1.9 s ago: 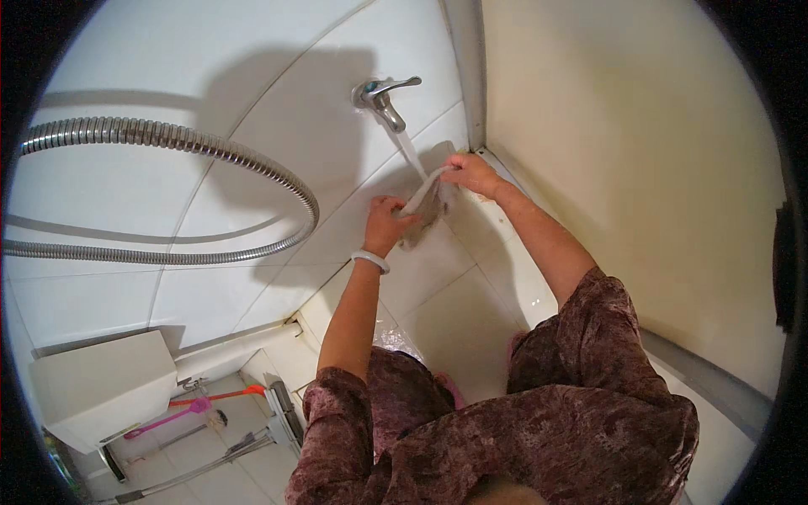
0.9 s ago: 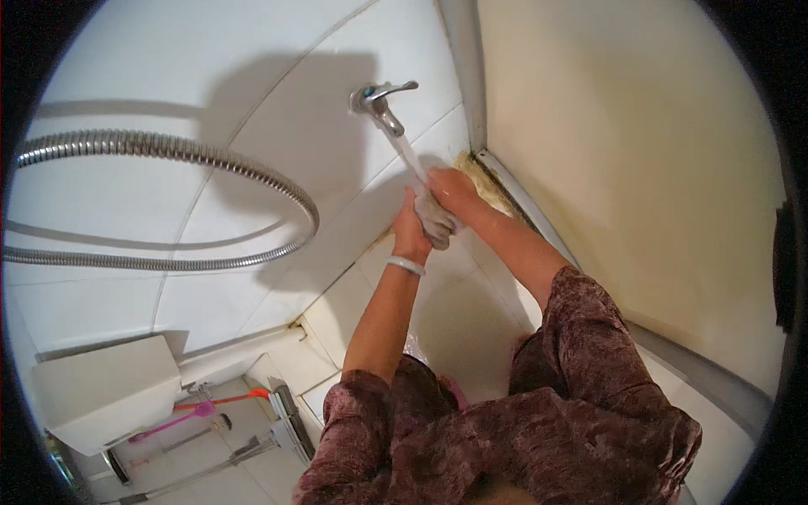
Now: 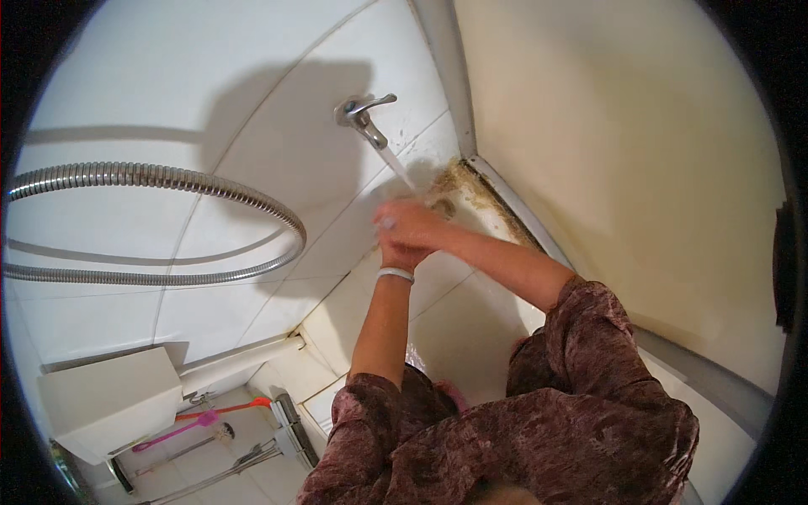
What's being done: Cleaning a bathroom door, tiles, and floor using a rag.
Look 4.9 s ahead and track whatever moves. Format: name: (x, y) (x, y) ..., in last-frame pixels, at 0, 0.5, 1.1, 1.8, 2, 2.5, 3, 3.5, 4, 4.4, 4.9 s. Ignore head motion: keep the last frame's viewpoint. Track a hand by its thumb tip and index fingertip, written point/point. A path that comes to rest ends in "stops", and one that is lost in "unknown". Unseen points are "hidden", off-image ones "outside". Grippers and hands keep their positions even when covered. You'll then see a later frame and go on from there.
light grey rag: (388, 223) (424, 235) (425, 210) (413, 228) (418, 215) (391, 214) (425, 206) (450, 195) (402, 222) (324, 295) (260, 375)
left hand: (389, 211)/(413, 205) (400, 210)/(411, 196) (398, 203)/(405, 192) (383, 210)/(400, 196) (379, 207)/(400, 195) (380, 210)/(393, 195) (398, 189)/(428, 177) (420, 176)/(438, 173) (368, 210)/(386, 211) (294, 288)/(304, 275) (263, 365)/(267, 355)
right hand: (382, 232)/(382, 217) (402, 211)/(409, 210) (421, 178)/(414, 190) (392, 194)/(404, 200) (417, 180)/(405, 195) (384, 224)/(394, 210) (418, 172)/(418, 177) (403, 75)/(436, 76) (442, 128)/(442, 143) (290, 272)/(293, 294) (247, 378)/(247, 379)

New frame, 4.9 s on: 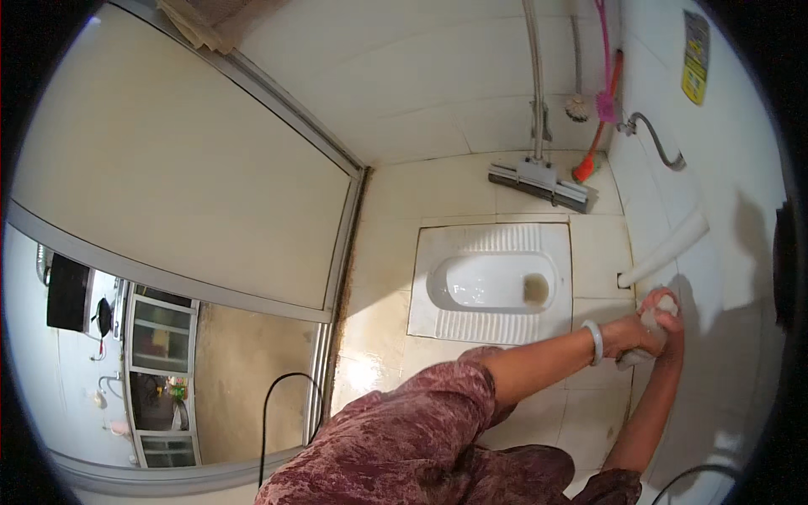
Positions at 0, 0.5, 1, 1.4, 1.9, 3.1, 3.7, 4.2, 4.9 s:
light grey rag: (651, 326) (580, 274) (588, 225) hidden outside hidden (558, 64) (585, 22) outside
left hand: (656, 354)/(656, 344) (598, 313)/(586, 292) (552, 166)/(573, 182) unknown
right hand: (661, 317)/(658, 298) (571, 273)/(581, 263) (563, 155)/(600, 153) unknown

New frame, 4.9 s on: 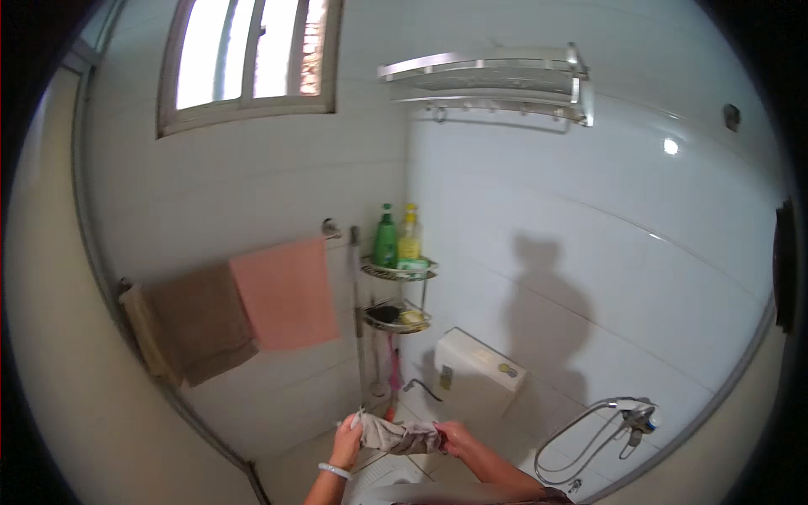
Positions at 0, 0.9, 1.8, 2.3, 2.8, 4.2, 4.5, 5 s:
light grey rag: (398, 437) (321, 470) (311, 458) outside (282, 482) (288, 392) (284, 393) (267, 402)
left hand: (364, 425)/(368, 415) (309, 443)/(301, 431) (266, 475)/(260, 473) (267, 495)/(257, 484) (301, 467)/(293, 464) outside (395, 496)/(393, 503) (411, 499)/(409, 504)
right hand: (432, 423)/(427, 426) (327, 470)/(318, 454) (305, 433)/(302, 436) outside (281, 454)/(275, 467) (294, 405)/(288, 406) (290, 403)/(282, 404) (245, 405)/(234, 403)

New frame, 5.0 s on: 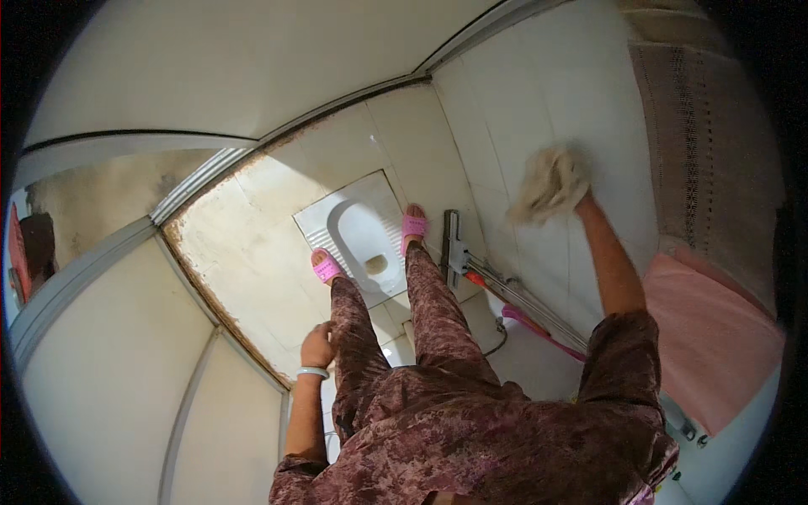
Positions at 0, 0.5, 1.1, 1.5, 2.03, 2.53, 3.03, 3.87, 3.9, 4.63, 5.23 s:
light grey rag: (552, 186) (543, 75) (537, 124) (508, 125) (501, 149) (467, 99) (482, 147) (513, 191) (486, 173) (494, 248) (453, 74)
left hand: (340, 334)/(334, 324) (360, 335)/(353, 330) (376, 334)/(365, 321) (375, 337)/(366, 325) (380, 332)/(372, 323) (379, 333)/(372, 326) (375, 331)/(368, 323) (376, 324)/(370, 316) (377, 323)/(372, 315) (370, 327)/(364, 318) (373, 328)/(367, 320)
right hand: (552, 135)/(556, 111) (547, 103)/(541, 85) (548, 140)/(544, 128) (519, 160)/(513, 146) (517, 159)/(516, 153) (481, 129)/(474, 115) (496, 156)/(492, 147) (517, 200)/(509, 193) (509, 177)/(501, 168) (499, 234)/(500, 228) (472, 88)/(464, 76)

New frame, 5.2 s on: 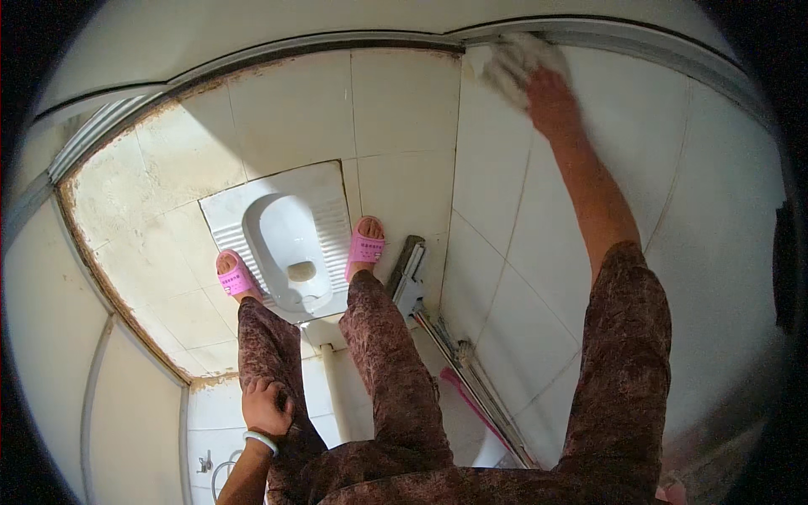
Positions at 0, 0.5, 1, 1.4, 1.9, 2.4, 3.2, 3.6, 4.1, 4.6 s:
light grey rag: (519, 66) (506, 225) (755, 147) (730, 112) (636, 206) (538, 196) (550, 312) (556, 215) (287, 393) (95, 394)
left hand: (287, 403)/(281, 389) (291, 397)/(283, 386) (277, 388)/(267, 378) (271, 393)/(264, 383) (282, 383)/(271, 366) (263, 395)/(258, 383) (249, 397)/(241, 389) (233, 421)/(227, 409) (229, 452)/(239, 444) (190, 454)/(198, 445)
right hand: (537, 99)/(532, 77) (517, 233)/(515, 216) (749, 184)/(764, 170) (697, 128)/(715, 110) (645, 224)/(641, 206) (540, 244)/(537, 223) (558, 332)/(558, 315) (552, 243)/(561, 205) (261, 424)/(274, 339) (52, 399)/(60, 362)

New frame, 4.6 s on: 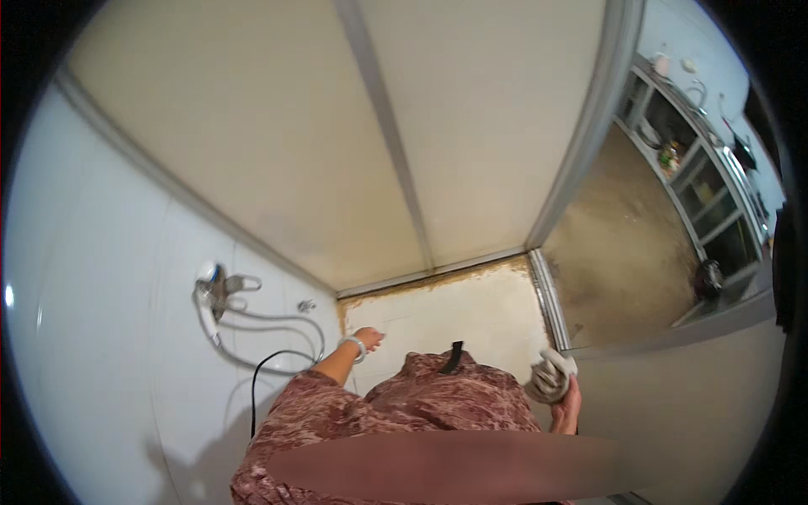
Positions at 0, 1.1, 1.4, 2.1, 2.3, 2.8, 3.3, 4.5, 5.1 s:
light grey rag: (549, 376) (562, 269) (582, 218) (639, 336) (656, 369) hidden (770, 290) hidden hidden
left hand: (384, 335)/(381, 341) (386, 318)/(384, 321) (468, 241)/(464, 245) (673, 282)/(682, 284) (685, 306)/(696, 305) (684, 313)/(690, 307) (686, 314)/(693, 307) (674, 304)/(677, 302) (680, 314)/(686, 307)
right hand: (572, 374)/(563, 368) (567, 254)/(558, 255) (583, 217)/(579, 225) (641, 341)/(639, 344) (658, 379)/(657, 378) unknown

